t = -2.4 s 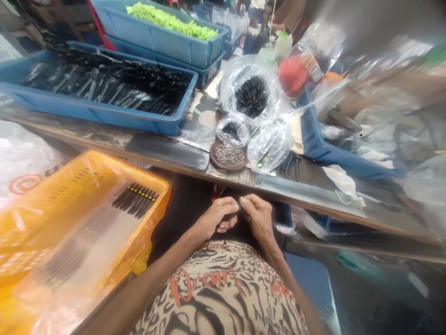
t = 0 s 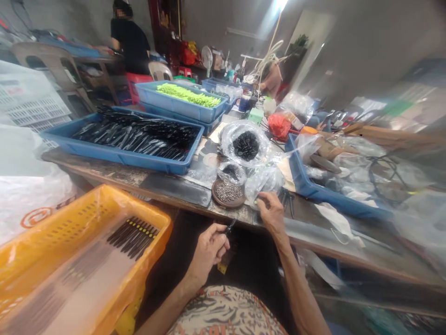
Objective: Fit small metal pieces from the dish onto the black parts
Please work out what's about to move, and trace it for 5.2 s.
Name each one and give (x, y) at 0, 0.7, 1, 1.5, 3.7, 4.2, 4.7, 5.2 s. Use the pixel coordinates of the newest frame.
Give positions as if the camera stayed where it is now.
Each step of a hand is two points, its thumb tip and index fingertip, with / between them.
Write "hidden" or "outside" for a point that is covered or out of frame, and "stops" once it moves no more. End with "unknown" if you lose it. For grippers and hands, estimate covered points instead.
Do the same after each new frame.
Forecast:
black plastic part with green accent: (229, 228) (238, 242) (238, 232) (231, 231) hidden hidden (238, 227) (239, 227)
left hand: (230, 234)/(228, 232) (238, 246)/(237, 247) (238, 239)/(237, 239) (232, 234)/(230, 231) unknown
right hand: (262, 199)/(259, 195) (258, 200)/(253, 198) (258, 201)/(254, 197) (259, 211)/(259, 209) unknown

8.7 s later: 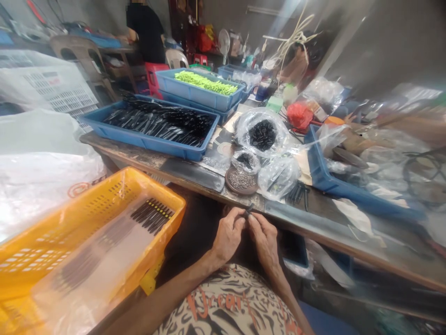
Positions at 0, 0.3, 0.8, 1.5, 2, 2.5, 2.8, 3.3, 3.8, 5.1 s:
black plastic part with green accent: (247, 213) (248, 213) (246, 213) (248, 212) (249, 212) (247, 213) (247, 213) (246, 213) (250, 208) (239, 173)
left hand: (243, 219)/(249, 216) (244, 220)/(250, 215) (244, 219)/(250, 214) (248, 217)/(252, 215) (247, 218)/(251, 216) (246, 219)/(249, 217) (245, 219)/(249, 217) (244, 219)/(247, 217) (247, 214)/(251, 212) (241, 177)/(237, 174)
right hand: (251, 216)/(244, 215) (253, 215)/(245, 221) (249, 216)/(243, 221) (252, 214)/(248, 226) (252, 212)/(249, 228) (252, 212)/(250, 228) (251, 212)/(251, 228) (250, 211)/(252, 228) (254, 207)/(253, 223) (244, 163)/(242, 177)

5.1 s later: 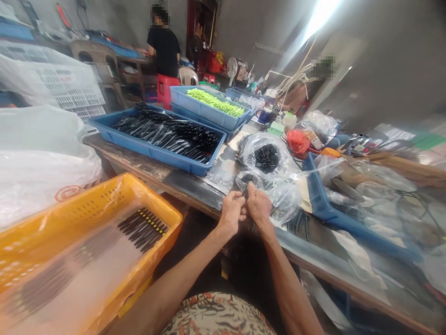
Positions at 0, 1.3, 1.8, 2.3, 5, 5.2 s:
black plastic part with green accent: (245, 195) (237, 203) (236, 204) (240, 207) (242, 209) (242, 209)
left hand: (246, 200)/(243, 195) (241, 200)/(236, 197) (239, 201)/(235, 198) (242, 206)/(238, 201) (243, 211)/(241, 206) (244, 212)/(243, 206)
right hand: (250, 184)/(246, 199) (245, 209)/(242, 212) (245, 210)/(242, 215) (254, 201)/(249, 204) (244, 215)/(244, 212) (244, 215)/(244, 212)

